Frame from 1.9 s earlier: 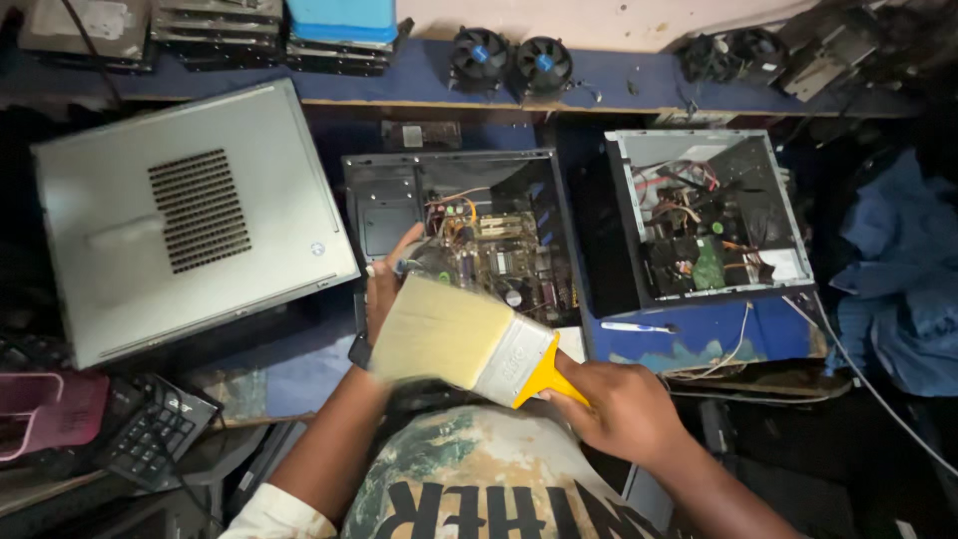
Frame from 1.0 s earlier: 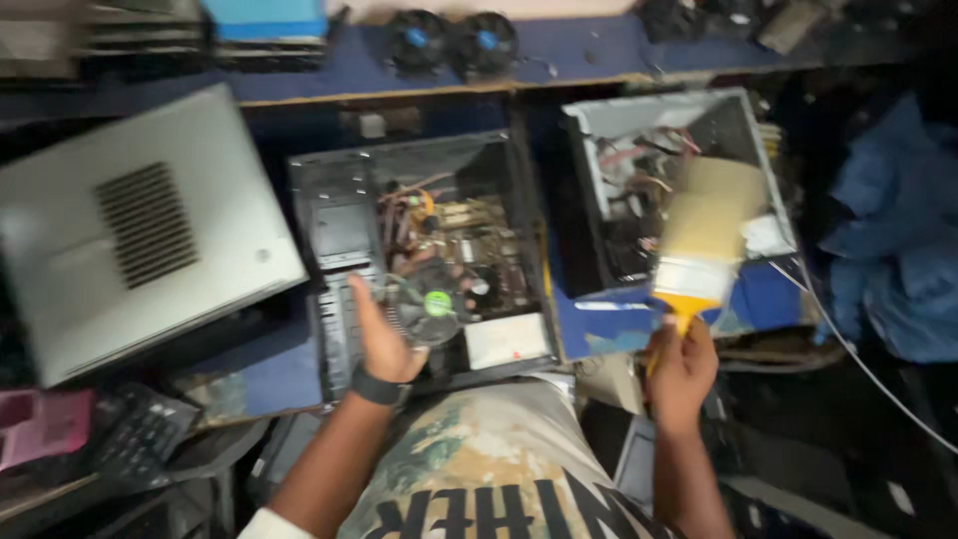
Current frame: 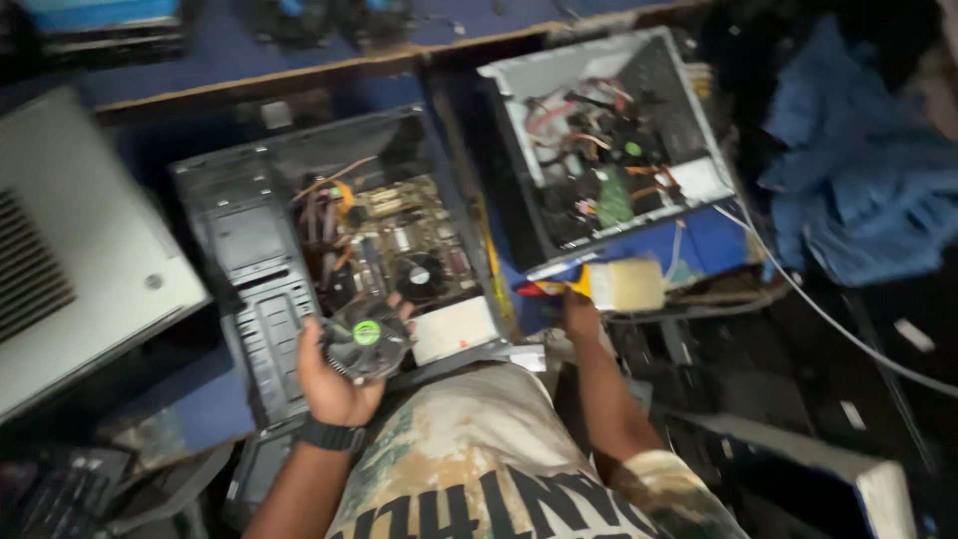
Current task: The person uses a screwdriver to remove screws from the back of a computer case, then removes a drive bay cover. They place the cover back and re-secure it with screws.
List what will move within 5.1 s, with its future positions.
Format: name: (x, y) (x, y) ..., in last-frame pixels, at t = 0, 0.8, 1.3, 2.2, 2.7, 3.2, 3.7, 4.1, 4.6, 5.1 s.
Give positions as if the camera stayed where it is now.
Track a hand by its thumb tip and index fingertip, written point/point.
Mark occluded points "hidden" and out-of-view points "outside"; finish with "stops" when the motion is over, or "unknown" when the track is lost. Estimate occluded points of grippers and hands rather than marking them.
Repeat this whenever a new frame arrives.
yellow-handled paintbrush: (602, 284) (542, 282) stops
CPU cooler fan with green sticker: (364, 340) (371, 279) outside (383, 10) stops
long yellow screwdriver: (494, 281) (494, 281) (494, 281) (494, 281) (483, 263) (527, 248) (556, 266) (425, 249) (361, 286) (347, 283)
left hand: (306, 320)/(371, 295) (350, 316)/(338, 281) (335, 376)/(327, 354) (332, 367)/(331, 355) (331, 373)/(329, 357) (321, 365)/(321, 351) (349, 327)/(348, 314) (315, 305)/(313, 286) (340, 319)/(355, 298) (355, 320)/(360, 310)
right hand: (565, 278)/(565, 298) (382, 302)/(390, 238) (418, 30)/(468, 6) (483, 259)/(480, 253) (499, 298)/(500, 299) (569, 278)/(565, 271) (628, 282)/(622, 250) (468, 261)/(465, 232) (371, 304)/(367, 283) (340, 305)/(341, 279)

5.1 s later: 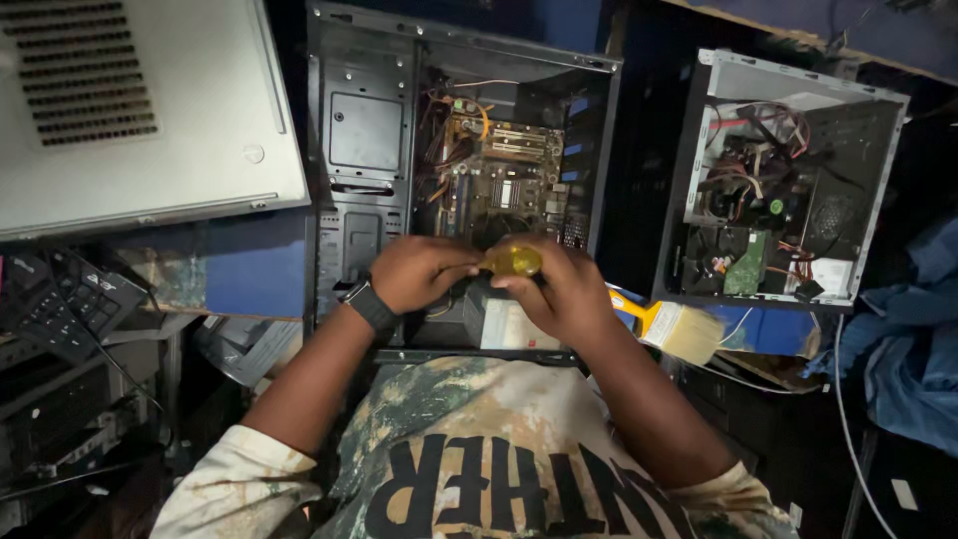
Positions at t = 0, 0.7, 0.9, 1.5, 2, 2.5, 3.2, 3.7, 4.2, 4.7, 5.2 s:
long yellow screwdriver: (512, 260) (513, 277) (516, 277) (516, 281) (503, 299) (497, 262) (498, 261) (493, 272) (490, 292) (494, 294) (485, 294)
left hand: (472, 272)/(479, 262) (473, 276)/(479, 266) (472, 276)/(479, 266) (474, 277)/(482, 269) (481, 291)/(476, 281) (474, 280)/(478, 265) (477, 265)/(475, 249) (473, 274)/(477, 262) (475, 274)/(479, 264) (478, 279)/(481, 270) (478, 286)/(484, 274)
right hand: (492, 279)/(506, 251) (488, 300)/(503, 261) (492, 298)/(507, 262) (490, 301)/(506, 265) (475, 318)/(493, 277) (441, 342)/(468, 310) (381, 365)/(385, 320) (449, 369)/(458, 338) (493, 330)/(493, 284) (491, 322)/(499, 292) (491, 274)/(506, 310)

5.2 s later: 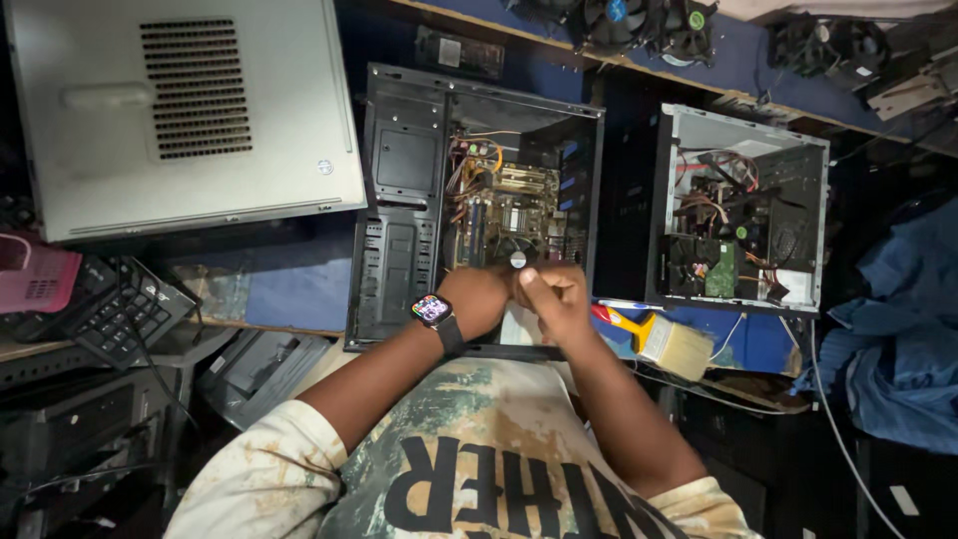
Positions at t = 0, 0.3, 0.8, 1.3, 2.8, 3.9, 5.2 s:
long yellow screwdriver: (524, 284) (523, 289) (527, 279) (607, 268) (607, 289) hidden (616, 295)
left hand: (505, 298)/(509, 289) (508, 297)/(510, 290) (477, 286)/(495, 268) (563, 289)/(588, 267) (578, 303)/(579, 297) (586, 308)/(592, 300) (598, 302)/(606, 285)
right hand: (525, 272)/(537, 307) (532, 274)/(536, 312) (541, 260)/(552, 293) (649, 273)/(648, 308) (633, 267)/(603, 289) (608, 287)/(612, 306) (641, 254)/(624, 284)

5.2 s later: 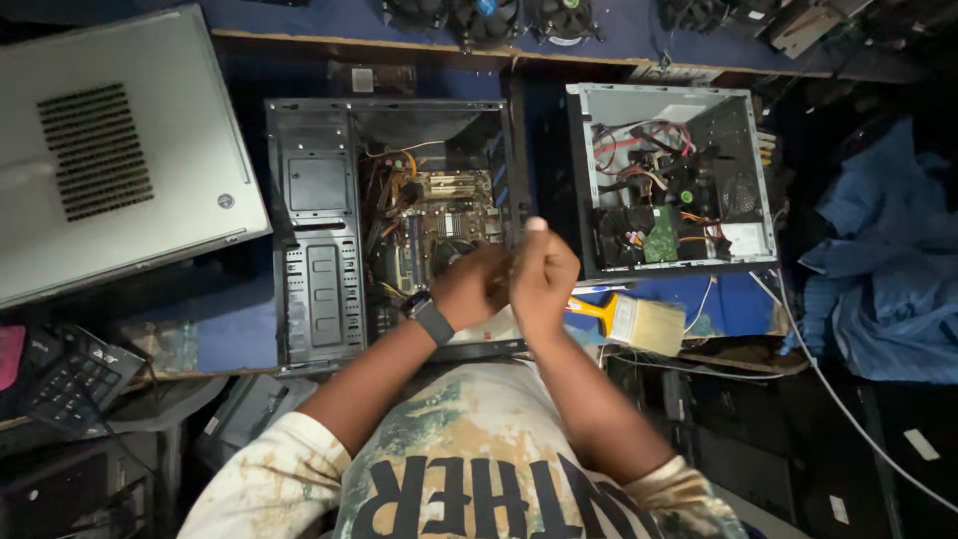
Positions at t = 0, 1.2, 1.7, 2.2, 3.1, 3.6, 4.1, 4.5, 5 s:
long yellow screwdriver: (509, 275) (612, 287) (528, 296) (520, 298) (473, 344) (452, 361) (531, 411) (566, 455) (547, 504)
left hand: (507, 288)/(512, 271) (331, 347)/(295, 326) (305, 356)/(265, 338) (292, 349)/(272, 320) (288, 288)/(259, 256) (276, 264)/(265, 263) (290, 270)/(277, 261) (415, 429)/(420, 428) (488, 420)/(495, 420)
right hand: (520, 231)/(515, 263) (636, 272)/(628, 261) (503, 299)/(531, 305) (506, 299)/(526, 308) (457, 347)/(472, 362) (438, 363)/(445, 380) (513, 395)/(503, 399) (588, 465)/(572, 452) outside/(582, 524)

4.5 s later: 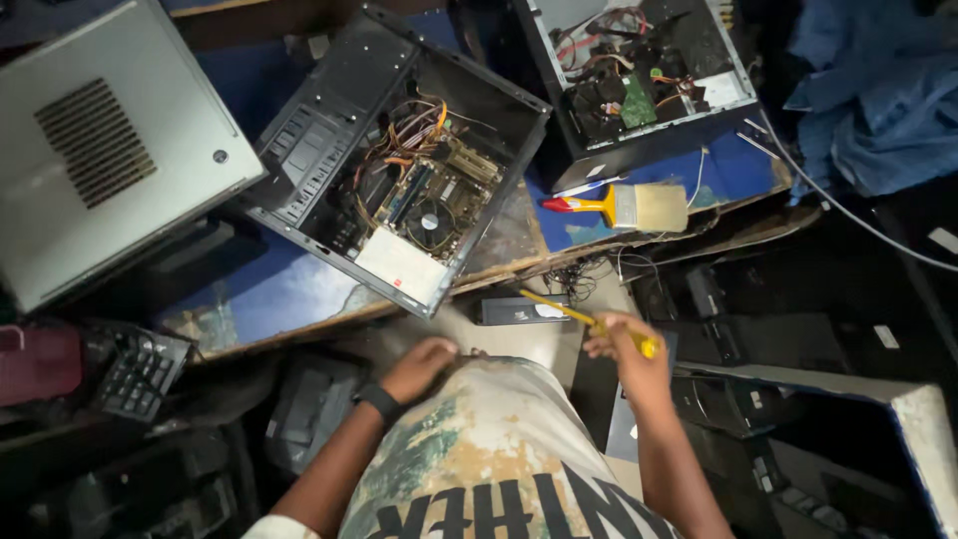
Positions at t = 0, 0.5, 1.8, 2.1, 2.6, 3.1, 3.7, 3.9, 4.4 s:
long yellow screwdriver: (590, 320) (582, 371) (535, 346) (533, 345) (536, 346) (542, 349) (546, 339) (553, 342) (542, 347)
left hand: (447, 350)/(452, 351) (510, 316)/(519, 319) (492, 298)/(493, 303) (492, 298)/(493, 304) (493, 299)/(495, 304) (491, 298)/(491, 304) (494, 304)/(495, 304) stops
right hand: (612, 322)/(596, 319) (663, 431)/(624, 384) (588, 375)/(568, 375) (587, 375)/(567, 374) (590, 375)/(569, 378) (595, 370)/(575, 391) (593, 369)/(584, 366) (603, 379)/(604, 357) (607, 373)/(589, 379)

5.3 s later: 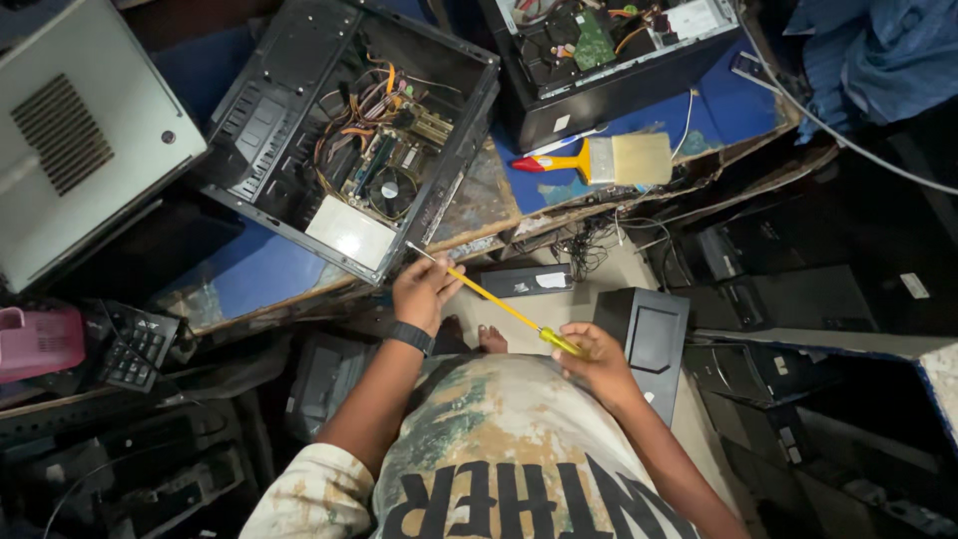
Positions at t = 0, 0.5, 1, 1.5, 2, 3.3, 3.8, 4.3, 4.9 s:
long yellow screwdriver: (503, 305) (506, 305) (510, 304) (512, 299) (531, 302) (516, 280) (540, 302) (514, 321) (492, 330)
left hand: (442, 262)/(447, 260) (435, 256)/(440, 251) (415, 242)/(424, 238) (414, 242)/(424, 234) (428, 257)/(440, 250) (264, 263)/(259, 272) (333, 287)/(320, 288) (444, 295)/(449, 283) (423, 289)/(429, 285)
right hand: (563, 349)/(559, 337) (564, 347)/(563, 337) (558, 352)/(567, 337) (564, 344)/(574, 327) (583, 341)/(588, 326) (542, 321)/(551, 310) (575, 341)/(577, 336) (574, 351)/(575, 363) (545, 354)/(546, 376)

